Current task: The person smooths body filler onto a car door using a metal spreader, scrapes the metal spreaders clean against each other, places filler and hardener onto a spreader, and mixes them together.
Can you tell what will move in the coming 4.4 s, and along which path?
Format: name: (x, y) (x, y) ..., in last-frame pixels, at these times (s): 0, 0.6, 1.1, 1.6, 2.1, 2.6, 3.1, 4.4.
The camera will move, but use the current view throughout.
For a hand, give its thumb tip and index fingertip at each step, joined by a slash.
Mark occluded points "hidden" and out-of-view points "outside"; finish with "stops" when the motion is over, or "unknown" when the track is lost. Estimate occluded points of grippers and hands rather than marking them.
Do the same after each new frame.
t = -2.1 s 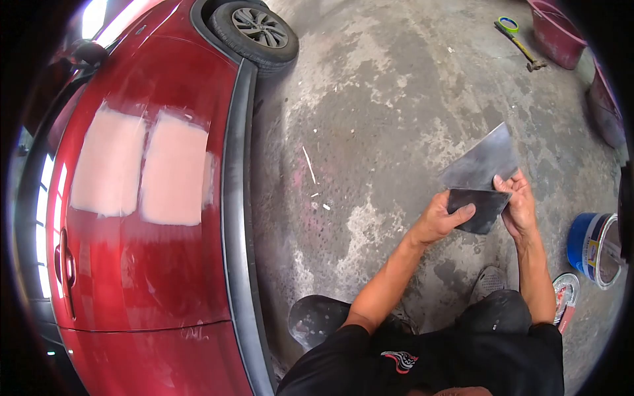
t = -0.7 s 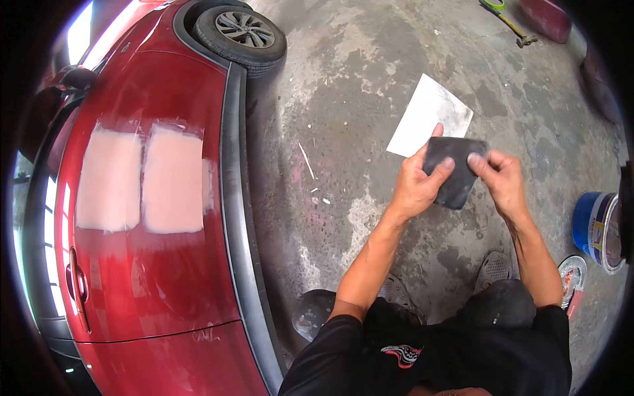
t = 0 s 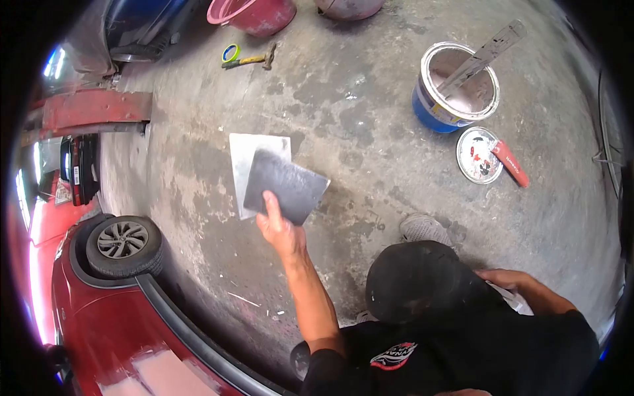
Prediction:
dark metal spreader: (286, 187) (352, 141) (375, 119) (385, 110) (399, 94) (409, 118) (364, 144) (422, 169)
light metal spreader: (254, 158) (333, 106) (354, 86) (342, 88) (356, 61) (368, 52) (331, 97) (398, 107)
long metal stirring stick: (481, 58) (468, 77) (476, 79) (523, 74) (552, 47) (507, 91) (487, 123) (475, 69)
left hand: (264, 196)/(265, 183) (330, 136)/(332, 129) (352, 111)/(354, 103) (362, 105)/(367, 95) (372, 76)/(386, 85) (368, 92)/(385, 80) (321, 120)/(345, 107) (398, 152)/(405, 126)
right hand: (475, 273)/(467, 278) (463, 64)/(470, 56) (470, 62)/(476, 75) (557, 54)/(540, 64) unknown

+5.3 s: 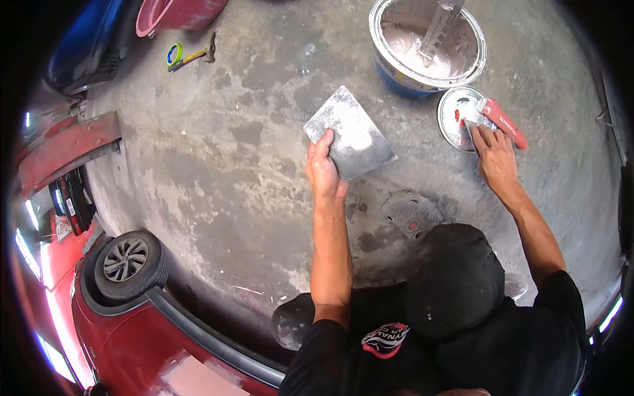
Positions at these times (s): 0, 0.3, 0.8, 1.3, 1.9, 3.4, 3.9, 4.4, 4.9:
dark metal spreader: (350, 134) (357, 136) (357, 135) (375, 136) (385, 152) (234, 348) (241, 328) (228, 352) (244, 347)
light metal spreader: (480, 132) (473, 124) (479, 134) (501, 155) (440, 146) (247, 324) (243, 343) (237, 347) (241, 350)
left hand: (327, 133)/(328, 122) (335, 134)/(337, 124) (336, 134)/(338, 125) (354, 131)/(362, 125) (358, 140)/(365, 122) (227, 353)/(223, 342) (238, 334)/(235, 325) (228, 356)/(227, 348) (237, 349)/(234, 340)
right hand: (487, 150)/(474, 127) (479, 145)/(467, 122) (476, 152)/(464, 129) (507, 153)/(497, 129) (466, 189)/(428, 168) (240, 317)/(230, 323) (255, 344)/(245, 348) (254, 356)/(241, 347) (255, 300)/(246, 306)

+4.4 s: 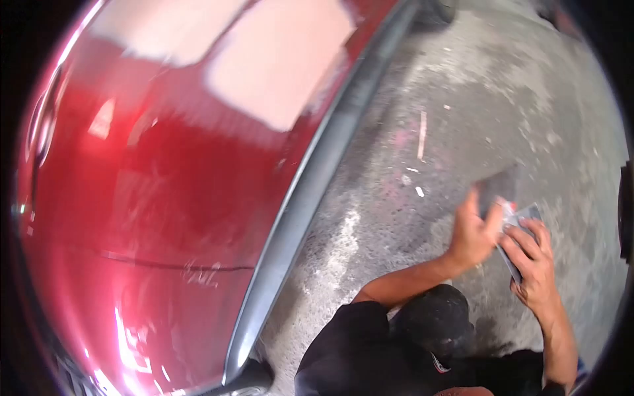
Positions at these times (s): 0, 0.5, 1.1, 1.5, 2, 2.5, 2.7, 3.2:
dark metal spreader: (497, 193) (501, 232) (502, 229) (498, 233) (496, 234) (495, 218) (482, 205) (492, 224)
light metal spreader: (521, 238) (519, 249) (516, 263) (520, 279) (528, 268) (514, 254) (518, 255) (551, 235)
left hand: (497, 196)/(496, 186) (496, 213)/(498, 200) (494, 212)/(500, 207) (497, 221)/(502, 208) (491, 211)/(497, 208) (496, 224)/(495, 223) (472, 201)/(471, 193) (485, 211)/(491, 203)
right hand: (505, 269)/(510, 234) (543, 272)/(536, 248) (520, 296)/(508, 256) (535, 298)/(517, 269) (522, 294)/(514, 269) (508, 286)/(498, 251) (511, 294)/(497, 264) (549, 265)/(537, 238)

